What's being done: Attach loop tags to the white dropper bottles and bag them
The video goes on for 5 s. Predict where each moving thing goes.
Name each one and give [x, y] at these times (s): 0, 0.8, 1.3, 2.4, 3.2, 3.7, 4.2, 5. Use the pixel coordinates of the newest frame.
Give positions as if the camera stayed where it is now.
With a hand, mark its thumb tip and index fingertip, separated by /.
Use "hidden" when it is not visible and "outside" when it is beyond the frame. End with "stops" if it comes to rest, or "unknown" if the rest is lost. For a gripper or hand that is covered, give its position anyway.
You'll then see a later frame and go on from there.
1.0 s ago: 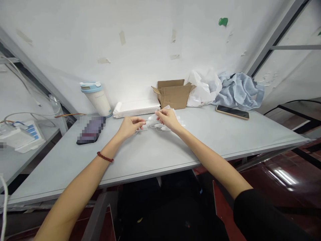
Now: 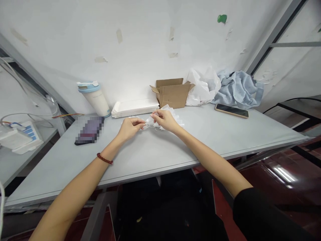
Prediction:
white dropper bottle in clear wrapper: [149, 120] [149, 123] [151, 119] [151, 123] [142, 113] [138, 121] hidden hidden
white dropper bottle in clear wrapper: hidden hidden hidden hidden hidden [154, 126] [149, 120] [150, 123]
left hand: [147, 125]/[146, 124] [147, 127]/[144, 123] [146, 119]/[144, 117] [149, 126]/[147, 130] [136, 115]/[135, 119] [131, 120]/[130, 126] [141, 120]/[142, 120] [148, 124]/[146, 128]
right hand: [151, 115]/[151, 118] [151, 119]/[151, 121] [152, 113]/[154, 118] [152, 117]/[153, 121] [155, 123]/[154, 120] [159, 127]/[154, 125] [155, 120]/[151, 120] [154, 120]/[150, 122]

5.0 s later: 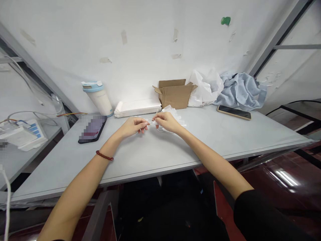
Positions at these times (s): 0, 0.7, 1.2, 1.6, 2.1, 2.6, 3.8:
left hand: [151, 124]/[149, 128] [152, 126]/[150, 129] [153, 128]/[151, 131] stops

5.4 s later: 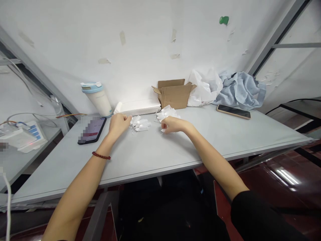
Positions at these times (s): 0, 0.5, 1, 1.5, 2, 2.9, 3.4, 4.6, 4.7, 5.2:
white dropper bottle in clear wrapper: [164, 130] [155, 125] [154, 126] [154, 127] [154, 127] [153, 128] [152, 130] [152, 128] stops
right hand: [168, 133]/[164, 131] [158, 127]/[156, 125] [158, 128]/[156, 126] [158, 129]/[155, 127] [158, 129]/[154, 127] [155, 129]/[153, 130] [154, 133]/[151, 132] [153, 134]/[148, 129] stops

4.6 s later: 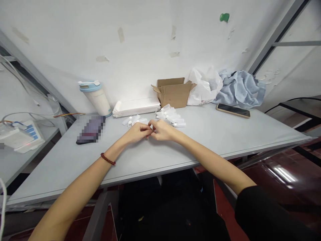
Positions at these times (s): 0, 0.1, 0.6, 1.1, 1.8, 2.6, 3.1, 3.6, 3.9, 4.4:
white dropper bottle in clear wrapper: [151, 127] [152, 127] [151, 125] [149, 119] [149, 122] [151, 124] [150, 124] [133, 114] [135, 117] hidden
left hand: [152, 133]/[151, 137] [152, 132]/[151, 137] [153, 129]/[151, 134] [146, 120]/[145, 120] [148, 122]/[145, 124] [149, 125]/[147, 128] [146, 125]/[147, 128] [125, 118]/[126, 119] [128, 120]/[130, 122] [133, 118]/[135, 120]
right hand: [152, 133]/[148, 128] [152, 133]/[148, 128] [151, 132]/[147, 126] [155, 123]/[152, 121] [155, 124]/[152, 125] [154, 127]/[153, 127] [154, 126]/[153, 125] [164, 117]/[160, 115] [167, 117]/[162, 115] [170, 115]/[166, 115]

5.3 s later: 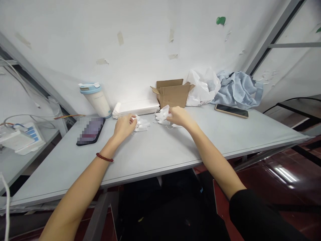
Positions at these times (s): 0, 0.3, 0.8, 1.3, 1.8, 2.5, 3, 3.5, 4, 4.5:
white dropper bottle in clear wrapper: [167, 115] [168, 108] [157, 117] [155, 120] [154, 121] [154, 123] [154, 123] [155, 121] [153, 125] [154, 126]
left hand: [135, 120]/[136, 117] [138, 119]/[139, 116] [149, 126]/[150, 126] [151, 127]/[149, 129] [150, 127]/[150, 128] [150, 129]/[150, 131] [151, 129]/[150, 131] [152, 126]/[151, 128] [151, 129]/[151, 133] [152, 131]/[151, 134]
right hand: [170, 117]/[169, 115] [167, 109]/[166, 110] [160, 113]/[160, 117] [157, 116]/[157, 119] [156, 118]/[156, 121] [152, 122]/[155, 123] [153, 121]/[155, 123] [156, 116]/[158, 118] [155, 120]/[157, 122] [154, 122]/[156, 123]

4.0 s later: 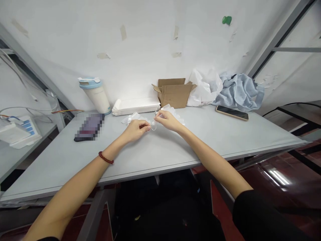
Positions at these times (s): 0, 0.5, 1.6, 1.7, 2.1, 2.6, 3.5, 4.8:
white dropper bottle in clear wrapper: [153, 123] [154, 125] [154, 123] [152, 121] [135, 116] [136, 116] hidden hidden
white dropper bottle in clear wrapper: hidden hidden hidden hidden hidden hidden [162, 116] [152, 120]
left hand: [151, 127]/[150, 131] [152, 129]/[151, 132] [153, 128]/[152, 131] [150, 124]/[150, 127] [131, 118]/[132, 122] [131, 116]/[132, 117] [136, 118]/[138, 121] [146, 118]/[145, 122]
right hand: [155, 118]/[158, 120] [154, 120]/[157, 122] [154, 119]/[156, 120] [155, 115]/[156, 115] [167, 109]/[164, 109] [163, 118]/[162, 116] [164, 124]/[164, 120] [155, 123]/[156, 122]

